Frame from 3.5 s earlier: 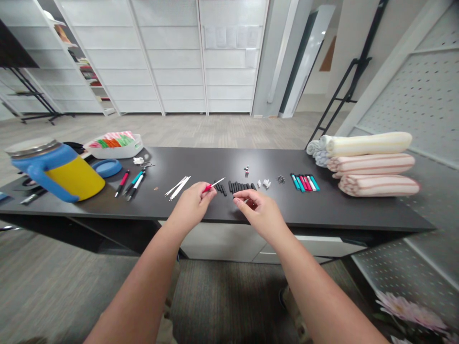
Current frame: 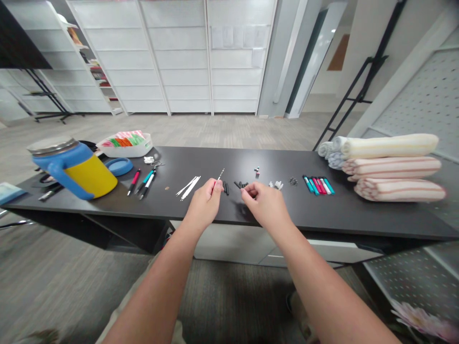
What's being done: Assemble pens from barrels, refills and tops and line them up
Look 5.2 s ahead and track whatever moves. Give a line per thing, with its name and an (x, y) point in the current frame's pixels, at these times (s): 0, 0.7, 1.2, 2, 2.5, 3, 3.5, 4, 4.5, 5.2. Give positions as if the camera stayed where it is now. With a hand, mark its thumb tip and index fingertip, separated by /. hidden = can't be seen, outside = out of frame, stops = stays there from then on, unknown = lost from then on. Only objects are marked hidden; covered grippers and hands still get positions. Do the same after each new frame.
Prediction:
red pen barrel with refill: (217, 182) (230, 195) (234, 199) (235, 202) (239, 206) stops
thin black pen tube: (239, 186) (259, 193) (258, 196) (253, 202) (246, 207) stops
left hand: (220, 182)/(222, 193) (236, 196)/(236, 202) (238, 199)/(238, 202) (240, 205)/(242, 202) (241, 210)/(243, 206) (243, 214)/(243, 208) (239, 208)/(242, 208) stops
right hand: (243, 192)/(244, 196) (266, 198)/(266, 196) (267, 201)/(265, 198) (261, 207)/(257, 206) (252, 209)/(250, 208) (250, 211)/(248, 210) (249, 213)/(247, 211) (249, 210)/(249, 212) stops

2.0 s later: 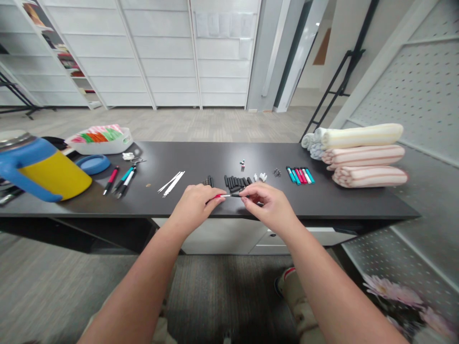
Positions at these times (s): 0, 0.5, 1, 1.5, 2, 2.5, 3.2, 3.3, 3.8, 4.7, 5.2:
red pen barrel with refill: (219, 196) (222, 200) (223, 200) (223, 199) (223, 199) (223, 199) (223, 200) (224, 200) (222, 199) (208, 190) (209, 189)
thin black pen tube: (236, 195) (229, 200) (232, 201) (233, 200) (233, 199) (233, 200) (232, 200) (232, 200) (233, 199) (221, 181) (221, 183)
left hand: (223, 198)/(226, 195) (225, 204)/(228, 200) (226, 207)/(228, 201) (223, 202)/(226, 202) (223, 202)/(227, 201) (223, 202)/(227, 200) (223, 203)/(227, 202) (223, 203)/(227, 202) (222, 202)/(227, 201) (215, 189)/(216, 188) (216, 190)/(217, 190)
right hand: (244, 200)/(240, 199) (235, 202)/(233, 201) (234, 204)/(232, 203) (232, 206)/(231, 204) (233, 203)/(233, 205) (232, 204)/(233, 203) (232, 203)/(234, 206) (232, 203)/(235, 206) (232, 203)/(234, 203) (239, 198)/(233, 190) (236, 193)/(231, 192)

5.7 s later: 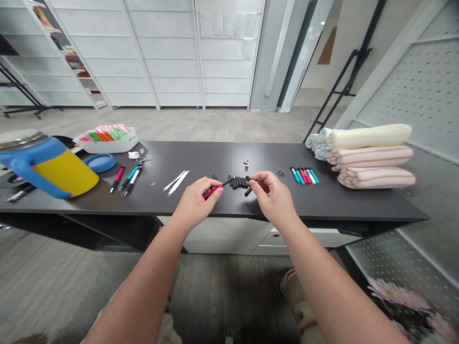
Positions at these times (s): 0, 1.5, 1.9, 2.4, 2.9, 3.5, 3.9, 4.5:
red pen barrel with refill: (214, 189) (223, 195) (226, 195) (226, 195) (223, 197) stops
thin black pen tube: (227, 183) (234, 190) hidden hidden hidden hidden hidden hidden
black rubber pen grip: (249, 179) (244, 183) (241, 188) (237, 188) (240, 192) (239, 195) stops
left hand: (221, 190)/(222, 190) (229, 198)/(230, 197) (231, 198)/(231, 199) (229, 197)/(229, 202) (227, 198)/(231, 201) stops
right hand: (250, 183)/(250, 179) (248, 182)/(253, 181) (246, 183)/(251, 182) (242, 188)/(244, 183) (251, 189)/(259, 187) (247, 195)/(255, 186) (245, 197)/(252, 185) (246, 200)/(250, 187)

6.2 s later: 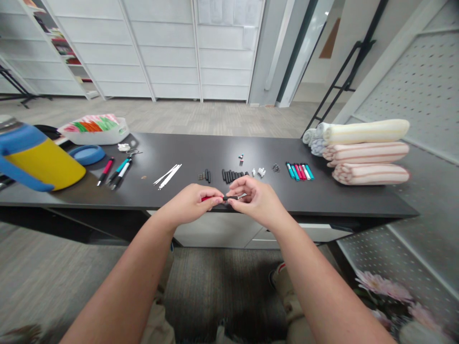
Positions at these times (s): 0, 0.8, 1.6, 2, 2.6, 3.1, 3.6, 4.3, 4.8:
red pen barrel with refill: (217, 199) (216, 198) (208, 182) (203, 181) (209, 184) (209, 185) (211, 186) (216, 190) (217, 192)
black rubber pen grip: (231, 198) (230, 198) (217, 176) (212, 178) (217, 182) (216, 183) (218, 184) (222, 190) (222, 192)
silver pen tip: hidden hidden hidden hidden hidden hidden (239, 183) (229, 190) (230, 191)
left hand: (222, 201)/(222, 206) (223, 201)/(223, 196) (211, 182)/(214, 182) (207, 184)/(206, 182) (210, 187)/(206, 188) (209, 187)/(206, 189) (211, 189)/(208, 190) (216, 194)/(214, 194) (216, 196)/(215, 195)
right hand: (230, 204)/(231, 191) (228, 203)/(230, 192) (277, 166)/(276, 168) (255, 182)/(251, 177) (278, 174)/(282, 167) (280, 173)/(281, 174) (241, 183)/(241, 185) (227, 194)/(228, 190) (229, 195)/(229, 196)

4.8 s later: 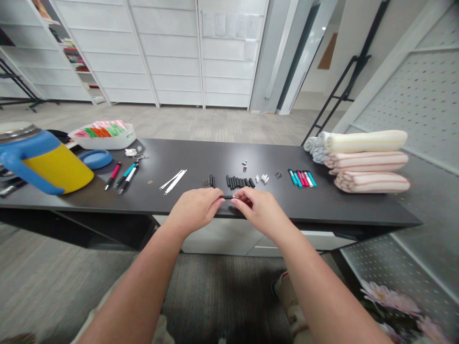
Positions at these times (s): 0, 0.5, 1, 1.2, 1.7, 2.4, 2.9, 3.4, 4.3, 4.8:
red pen barrel with refill: (222, 198) (224, 198) (228, 197) (228, 197) (213, 184) (175, 186) (174, 182) (172, 182) (221, 189) (223, 191)
silver pen tip: (235, 197) (235, 199) (237, 200) (236, 200) (222, 203) (202, 206) (200, 203) (193, 205) hidden hidden
pen clicker top: hidden hidden hidden hidden hidden hidden hidden (244, 165) (226, 189) (227, 190)
left hand: (221, 202)/(220, 201) (221, 202)/(222, 200) (223, 200)/(229, 193) (220, 200)/(227, 197) (207, 173)/(210, 171) (169, 171)/(172, 193) (165, 166)/(169, 189) (164, 164)/(168, 190) (223, 194)/(220, 194) (223, 195)/(221, 195)
right hand: (234, 200)/(234, 202) (236, 203)/(236, 208) (239, 202)/(243, 213) (237, 203)/(243, 215) (231, 200)/(232, 208) (224, 206)/(228, 206) (251, 180)/(250, 181) (247, 171)/(246, 169) (230, 190)/(230, 187) (230, 192)/(229, 190)

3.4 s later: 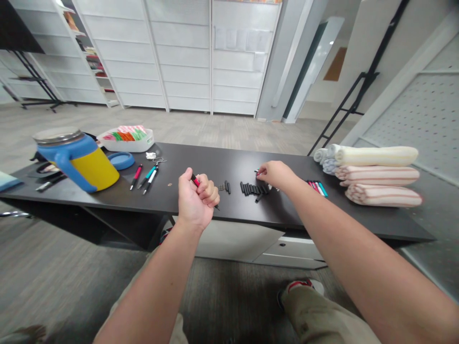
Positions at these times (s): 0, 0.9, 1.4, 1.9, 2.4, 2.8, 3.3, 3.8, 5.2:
red pen barrel with refill: (199, 185) (238, 194) (239, 196) (243, 200) (243, 200) (244, 200) (244, 202) (244, 202) (192, 187)
pen clicker top: (257, 172) (244, 194) (245, 195) (248, 199) (248, 200) hidden hidden hidden (179, 178)
left hand: (193, 169)/(197, 192) (240, 198)/(237, 199) (240, 200)/(238, 199) (241, 204)/(243, 200) (240, 203)/(243, 199) (241, 203)/(243, 199) (240, 203)/(243, 201) (240, 203)/(243, 200) (173, 168)/(187, 191)
right hand: (260, 178)/(259, 176) (248, 195)/(247, 193) (248, 197)/(246, 195) (251, 200)/(251, 208) (252, 202)/(252, 209) (252, 203)/(252, 209) (252, 205)/(254, 213) stops

